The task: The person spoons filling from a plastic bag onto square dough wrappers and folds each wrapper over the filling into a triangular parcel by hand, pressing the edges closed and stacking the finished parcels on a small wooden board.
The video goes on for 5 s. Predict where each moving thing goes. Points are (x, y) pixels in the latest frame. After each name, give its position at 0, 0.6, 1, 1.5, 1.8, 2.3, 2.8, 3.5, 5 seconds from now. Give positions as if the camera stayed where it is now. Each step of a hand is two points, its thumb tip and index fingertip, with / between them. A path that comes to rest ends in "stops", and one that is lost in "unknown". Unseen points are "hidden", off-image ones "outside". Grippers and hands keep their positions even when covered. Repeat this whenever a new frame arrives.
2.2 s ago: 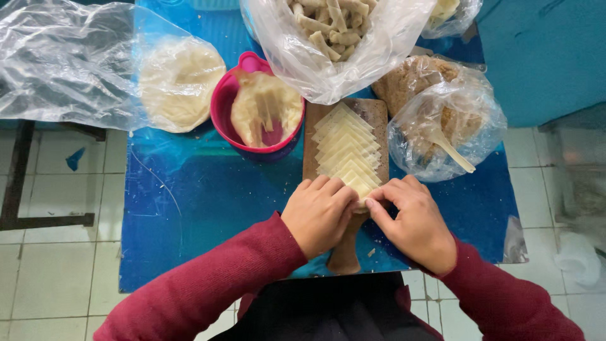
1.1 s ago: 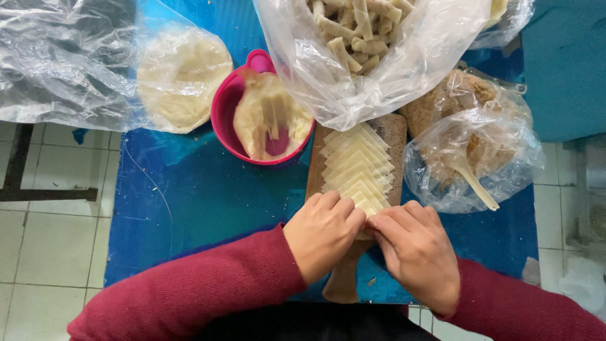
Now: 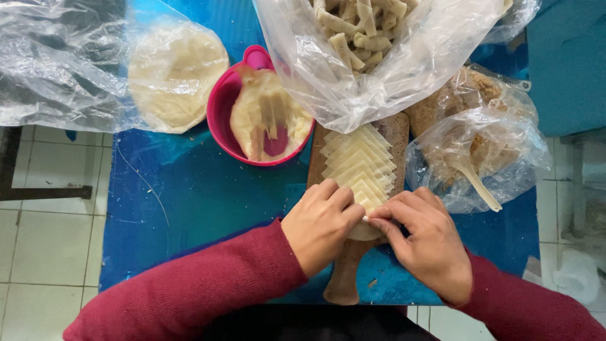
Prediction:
small rolled dough wrapper: (365, 219) (367, 214) (371, 208) (369, 202) (361, 196) (372, 173) (386, 100) hidden hidden
cream plastic spoon: (474, 180) (474, 180) (474, 180) (474, 180) (474, 180) (474, 180) (474, 180) (450, 155) (383, 212)
left hand: (345, 230)/(352, 218) (350, 227)/(352, 217) (351, 225)/(355, 212) (353, 213)/(357, 199) (352, 209)/(355, 188) (353, 195)/(365, 167) (365, 114)/(377, 89) (338, 195)/(331, 179) (342, 219)/(336, 212)
right hand: (378, 223)/(377, 216) (375, 222)/(375, 213) (379, 218)/(376, 205) (379, 209)/(375, 197) (380, 216)/(368, 191) (383, 174)/(388, 155) (468, 176)/(485, 164) (451, 161)/(452, 153) (415, 228)/(412, 219)

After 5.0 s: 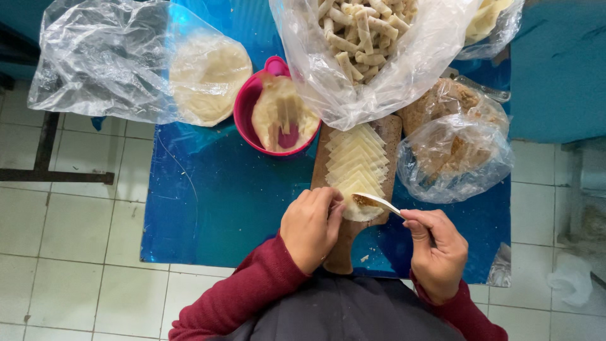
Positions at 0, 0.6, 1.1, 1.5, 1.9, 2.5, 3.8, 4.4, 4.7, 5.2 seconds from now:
cream plastic spoon: (379, 202) (382, 202) (387, 202) (409, 200) (455, 170) (454, 176) stops
left hand: (342, 207)/(338, 201) (343, 207)/(345, 187) (344, 208)/(347, 184) (344, 208)/(347, 184) (346, 207)/(350, 183) (353, 210)/(358, 183) (347, 220)/(351, 207) (354, 206)/(349, 198) (351, 208)/(353, 201) (348, 218)/(354, 210)
right hand: (407, 219)/(406, 211) (416, 215)/(412, 210) (415, 217)/(413, 211) (447, 213)/(440, 207) (470, 184)/(473, 175) (380, 217)/(385, 214) (367, 209)/(368, 202) (362, 205)/(370, 207) (368, 209)/(374, 202) (374, 215)/(368, 205)

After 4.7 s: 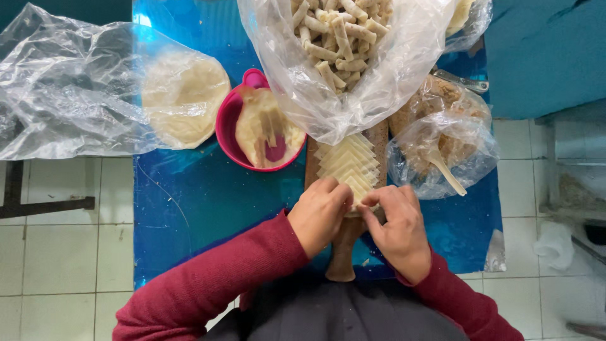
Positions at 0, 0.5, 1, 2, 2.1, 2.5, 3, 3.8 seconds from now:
thin pale dough wrapper: (356, 206) (358, 208) (353, 206) (352, 205) (352, 203) (354, 196) (355, 195) (349, 183)
left hand: (345, 209)/(347, 202) (343, 219)/(348, 210) (338, 213)/(346, 208) (337, 218)/(342, 208) (338, 216)/(341, 207) (338, 213)/(344, 200) (342, 208)/(346, 197) (340, 196)/(342, 176)
right hand: (363, 208)/(367, 201) (369, 214)/(362, 205) (365, 209)/(362, 204) (361, 212)/(356, 202) (359, 208)/(355, 202) (363, 201)/(356, 196) (362, 202)/(358, 195) (368, 198)/(354, 177)

